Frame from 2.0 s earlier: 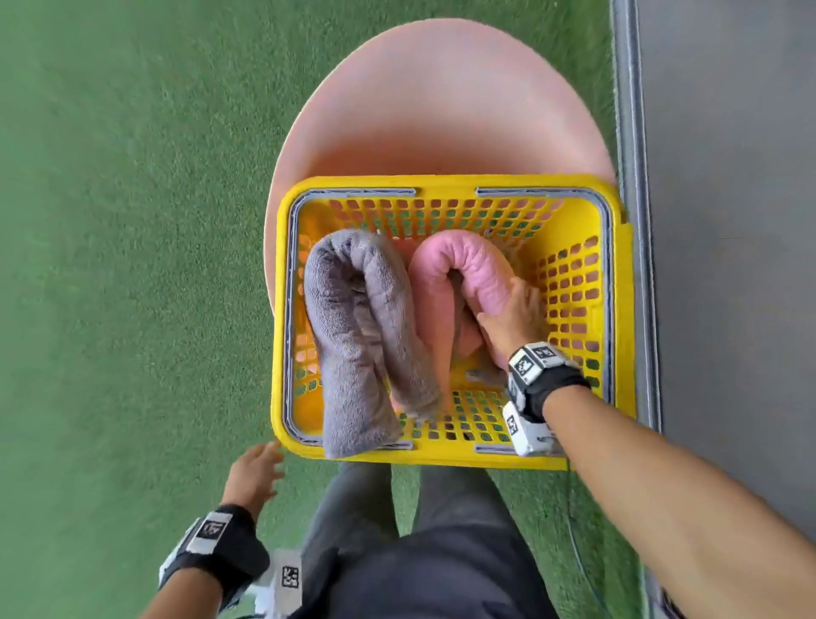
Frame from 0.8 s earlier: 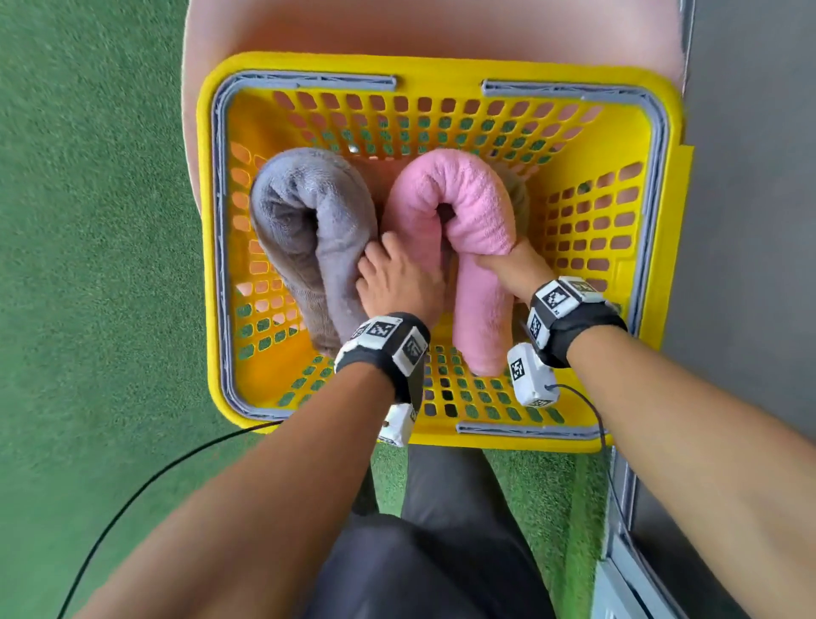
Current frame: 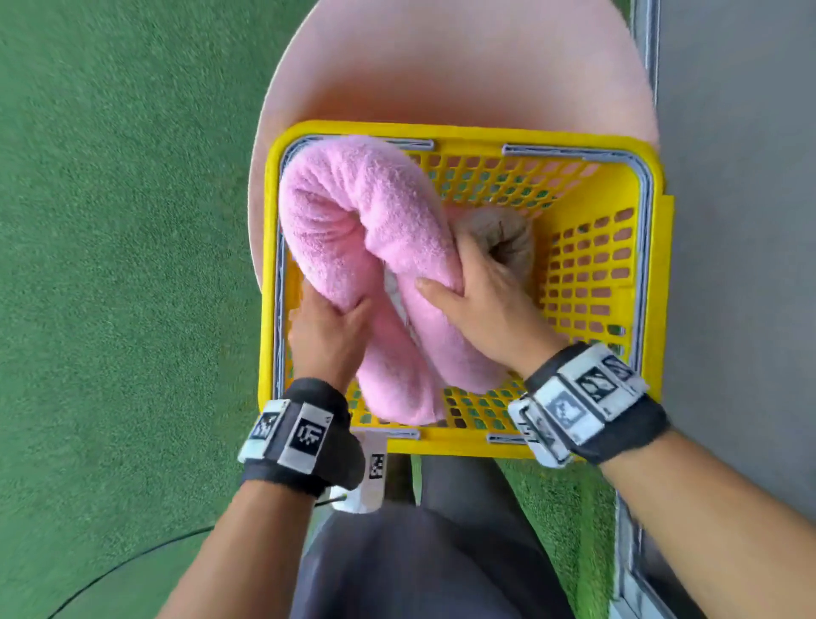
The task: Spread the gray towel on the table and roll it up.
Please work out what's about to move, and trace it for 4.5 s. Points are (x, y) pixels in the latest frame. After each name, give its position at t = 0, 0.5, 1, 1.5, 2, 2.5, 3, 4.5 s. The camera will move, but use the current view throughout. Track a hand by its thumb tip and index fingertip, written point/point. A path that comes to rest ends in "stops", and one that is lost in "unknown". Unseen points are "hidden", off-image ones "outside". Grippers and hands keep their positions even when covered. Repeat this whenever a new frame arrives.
pink rolled towel: (380, 268) (357, 274) (357, 274) (357, 274) (357, 274) (357, 274) (357, 274) (520, 291)
light taupe rolled towel: (504, 243) (504, 243) (501, 257) (525, 254) (535, 264) (504, 261) (494, 265) hidden
salmon rolled towel: (426, 220) (426, 220) (426, 220) (426, 220) (443, 242) (432, 262) (442, 262) (442, 262)
left hand: (370, 296)/(336, 278) (507, 284)/(505, 265) (468, 289)/(435, 263) (498, 297)/(515, 286) (489, 277)/(494, 252) (472, 322)/(463, 310) (460, 312)/(452, 324) (493, 295)/(472, 303)
right hand: (419, 278)/(442, 221) (481, 302)/(472, 297) (487, 287)/(500, 290) (499, 270)/(544, 263) (526, 271)/(582, 260) (513, 280)/(527, 274) (450, 317)/(455, 307) (540, 292)/(559, 274)

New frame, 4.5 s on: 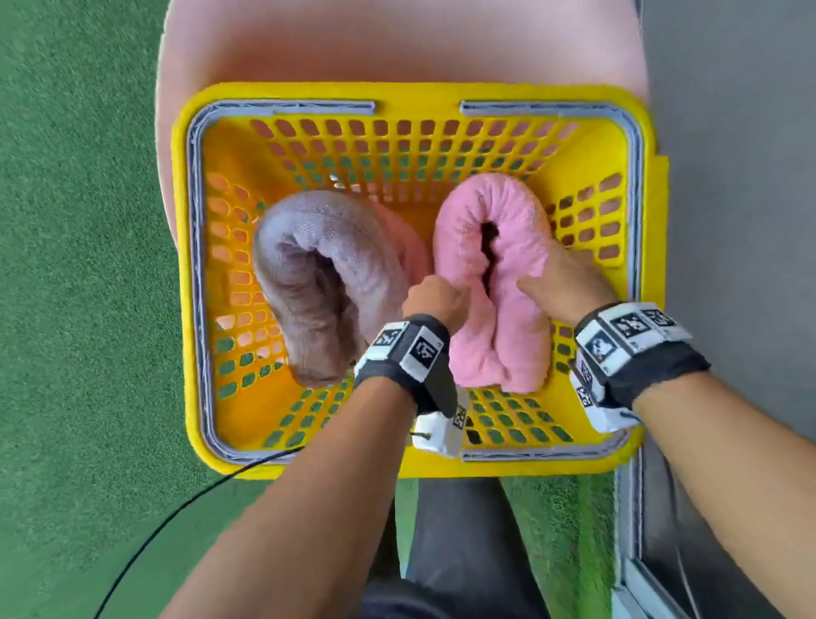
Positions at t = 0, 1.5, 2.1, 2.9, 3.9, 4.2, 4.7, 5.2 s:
pink rolled towel: (495, 278) (440, 228) stops
brownish-gray rolled towel: hidden (339, 268) (368, 263) (376, 282) (361, 278) (350, 269) (361, 268) (346, 273)
left hand: (463, 285)/(441, 295) (338, 285)/(320, 290) (366, 278)/(367, 292) (346, 274)/(323, 274) (375, 245)/(385, 274) (340, 248)/(348, 266) (340, 300)/(299, 289) (407, 274)/(386, 266)
right hand: (518, 279)/(539, 256) (339, 294)/(388, 265) (368, 226)/(388, 211) (385, 286)/(398, 298) (372, 276)/(395, 262) (378, 263)/(416, 239) (377, 283)/(407, 281) (517, 265)/(540, 243)

